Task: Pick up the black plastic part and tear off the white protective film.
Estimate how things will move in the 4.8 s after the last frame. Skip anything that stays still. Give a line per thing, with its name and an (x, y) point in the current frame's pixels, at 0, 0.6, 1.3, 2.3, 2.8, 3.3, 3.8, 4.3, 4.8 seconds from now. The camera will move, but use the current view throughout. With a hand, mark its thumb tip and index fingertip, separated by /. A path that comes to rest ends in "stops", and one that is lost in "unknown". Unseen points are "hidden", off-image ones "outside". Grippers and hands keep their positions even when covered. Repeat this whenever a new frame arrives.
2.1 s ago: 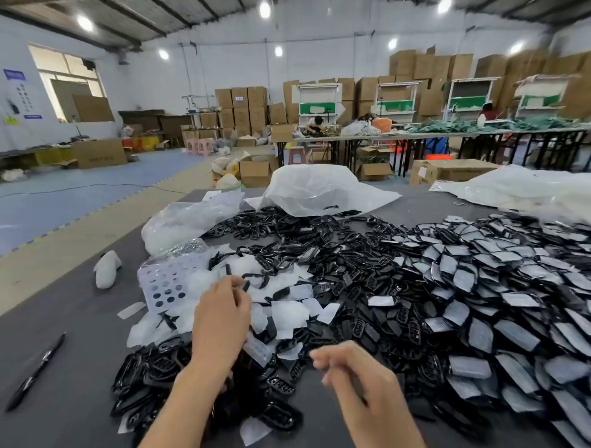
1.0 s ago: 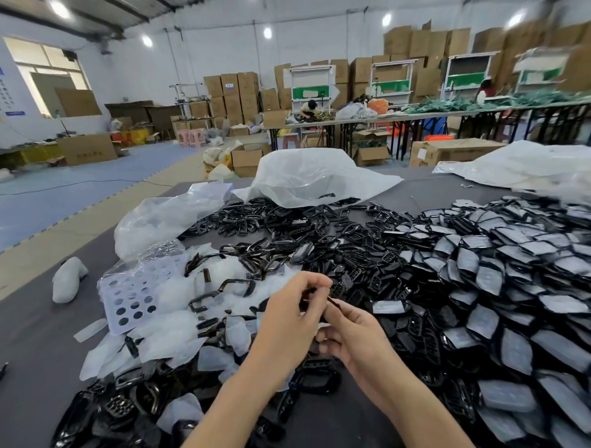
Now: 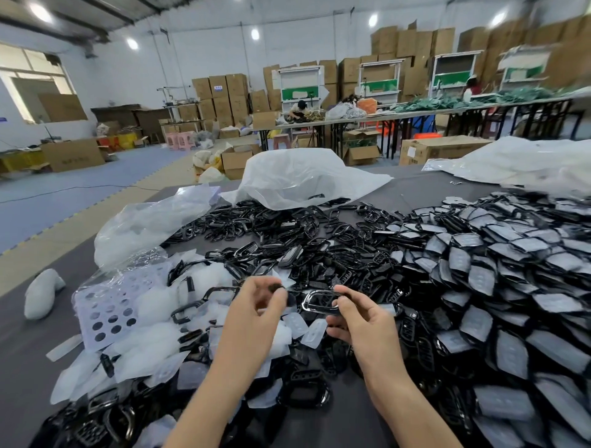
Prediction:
black plastic key fob frame: (321, 302) (303, 307) (322, 303) (322, 296) (324, 297) (317, 305) (310, 309) (315, 307) (318, 315)
translucent white film piece: hidden hidden hidden (313, 313) (328, 325) (303, 313) (306, 310) (311, 309) (317, 316)
small black button insert: (281, 295) (301, 306) hidden hidden hidden hidden hidden hidden hidden
left hand: (283, 290)/(282, 284) (300, 305)/(300, 291) (208, 305)/(204, 299) (304, 305)/(307, 302) (316, 318)/(334, 313) (297, 304)/(296, 307) (298, 308)/(303, 302) (298, 308)/(303, 304) (303, 315)/(312, 306)
right hand: (340, 298)/(332, 287) (320, 301)/(307, 291) (328, 302)/(327, 298) (330, 299)/(326, 291) (332, 299)/(332, 291) (310, 309)/(307, 300) (316, 301)/(309, 299) (317, 305)/(311, 299) (313, 309)/(316, 307)

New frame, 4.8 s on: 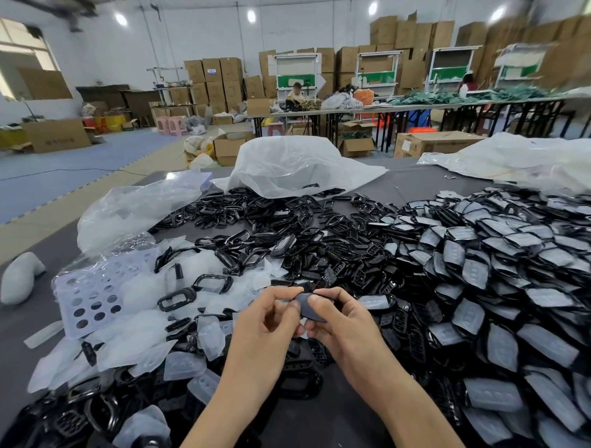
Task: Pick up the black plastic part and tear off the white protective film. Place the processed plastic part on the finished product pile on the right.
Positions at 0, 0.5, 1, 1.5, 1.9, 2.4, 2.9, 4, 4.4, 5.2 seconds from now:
black plastic key fob frame: (311, 306) (320, 321) (332, 309) (326, 314) (300, 310) hidden hidden hidden hidden hidden
translucent white film piece: (309, 307) (319, 322) (331, 310) (324, 314) (299, 310) hidden hidden hidden hidden hidden
black plastic key fob frame: hidden hidden hidden hidden hidden hidden hidden (363, 274) (349, 276) (331, 294)
left hand: (295, 305)/(305, 297) (302, 308)/(319, 297) (328, 348)/(352, 334) (303, 303)/(312, 299) (283, 300)/(291, 304) (307, 310)/(314, 298) (305, 332)/(299, 331) (298, 322)/(299, 315) (299, 345)/(294, 332) (291, 298)/(293, 281)
right hand: (306, 299)/(309, 297) (306, 302)/(316, 305) (324, 294)/(341, 303) (313, 296)/(329, 305) (302, 313)/(291, 296) (461, 208)/(499, 201) (329, 260)/(331, 238) (359, 270)/(360, 260) (337, 288)/(335, 277) (333, 302)/(328, 275)

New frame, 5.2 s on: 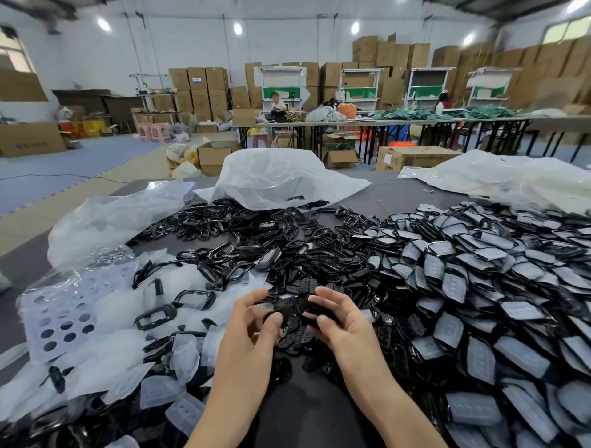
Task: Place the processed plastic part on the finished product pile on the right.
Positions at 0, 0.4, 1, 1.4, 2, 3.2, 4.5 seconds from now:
black plastic key fob frame: (316, 309) (298, 316) (299, 322) (334, 299) (310, 302) (313, 298) (283, 316)
small black button insert: (283, 307) (294, 315) (297, 322) hidden hidden hidden hidden
left hand: (276, 315)/(278, 298) (290, 322)/(294, 307) (286, 322)/(300, 311) (260, 298)/(259, 282) (271, 306)/(272, 309) (286, 322)/(290, 325) (274, 313)/(269, 305)
right hand: (318, 318)/(313, 291) (309, 317)/(296, 300) (305, 321)/(299, 315) (339, 298)/(338, 292) (313, 303)/(312, 296) (317, 300)/(314, 293) (287, 319)/(285, 311)

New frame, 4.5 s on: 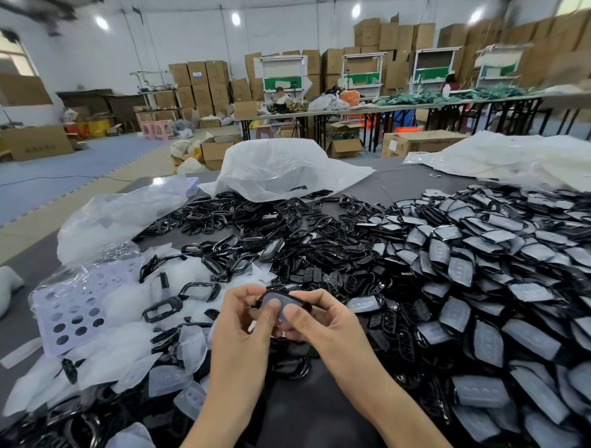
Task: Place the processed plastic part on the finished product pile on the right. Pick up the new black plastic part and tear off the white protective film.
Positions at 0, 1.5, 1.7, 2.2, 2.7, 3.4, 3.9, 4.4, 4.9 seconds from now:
black plastic key fob frame: (284, 306) (297, 305) (303, 310) (311, 329) (323, 317) (292, 315) hidden hidden hidden
translucent white film piece: (280, 309) (295, 306) (300, 311) (310, 332) (322, 317) (291, 315) hidden hidden hidden
left hand: (276, 303)/(269, 295) (280, 307)/(285, 306) (286, 312)/(293, 311) (293, 318)/(311, 306) (320, 373)/(352, 363) (270, 305)/(275, 309) (327, 352)/(331, 333) (309, 357)/(311, 334) (299, 323)/(290, 325)
right hand: (288, 308)/(287, 301) (305, 299)/(295, 297) (299, 304)/(301, 301) (296, 317)/(306, 317) (312, 301)/(329, 308) (286, 322)/(285, 304) (439, 215)/(490, 209) (321, 306)/(313, 284) (322, 300)/(315, 288)

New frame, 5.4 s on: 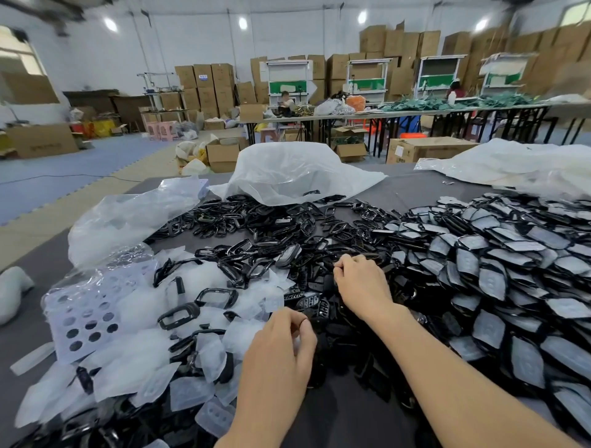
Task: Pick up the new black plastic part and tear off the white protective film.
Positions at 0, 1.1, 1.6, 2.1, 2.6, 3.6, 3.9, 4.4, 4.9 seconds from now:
black plastic key fob frame: hidden (343, 305) (334, 318) (319, 333) (319, 335) (360, 310) (357, 306) (349, 304) (344, 304)
translucent white film piece: hidden hidden hidden hidden hidden (305, 341) (303, 332) (313, 316) (324, 333)
small black button insert: hidden (300, 301) (324, 316) (317, 332) (317, 334) hidden hidden hidden hidden
left hand: (310, 326)/(310, 332) (290, 305)/(301, 296) (319, 322)/(322, 316) (322, 336)/(327, 311) (320, 338)/(323, 311) (315, 339)/(306, 321) (312, 331)/(313, 333) (314, 327)/(323, 317) (323, 325)/(334, 322)
right hand: (338, 265)/(339, 264) (350, 304)/(351, 289) (341, 307)/(331, 284) (337, 311)/(326, 285) (331, 314)/(323, 281) (356, 304)/(352, 291) (352, 301)/(345, 287) (347, 301)/(343, 292) (346, 307)/(349, 294)

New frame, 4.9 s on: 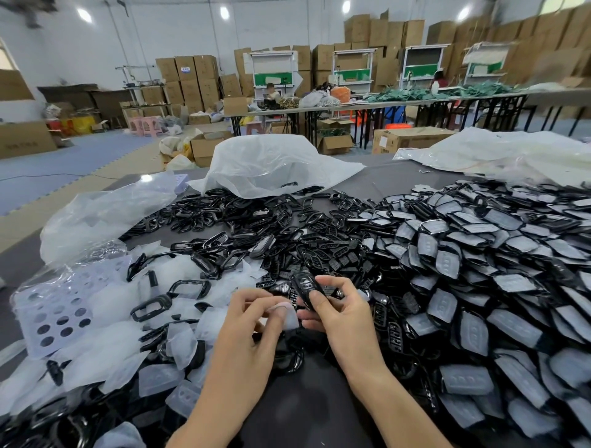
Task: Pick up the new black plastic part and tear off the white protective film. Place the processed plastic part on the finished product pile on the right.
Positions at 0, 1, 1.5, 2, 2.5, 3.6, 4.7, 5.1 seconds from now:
black plastic key fob frame: (308, 289) (277, 303) (281, 303) (287, 301) (297, 312) (300, 318) hidden hidden
translucent white film piece: (284, 316) (274, 304) (277, 304) (285, 302) (295, 313) (299, 321) hidden hidden
left hand: (283, 308)/(294, 305) (261, 298)/(255, 290) (273, 305)/(272, 296) (268, 306)/(273, 299) (280, 318)/(292, 306) (281, 310)/(289, 299) (289, 318)/(292, 303) (292, 360)/(286, 335)
right hand: (311, 291)/(313, 279) (277, 303)/(275, 293) (282, 304)/(277, 291) (293, 296)/(284, 292) (287, 304)/(285, 301) (287, 302)/(293, 306) (430, 200)/(465, 200) (311, 289)/(312, 257)

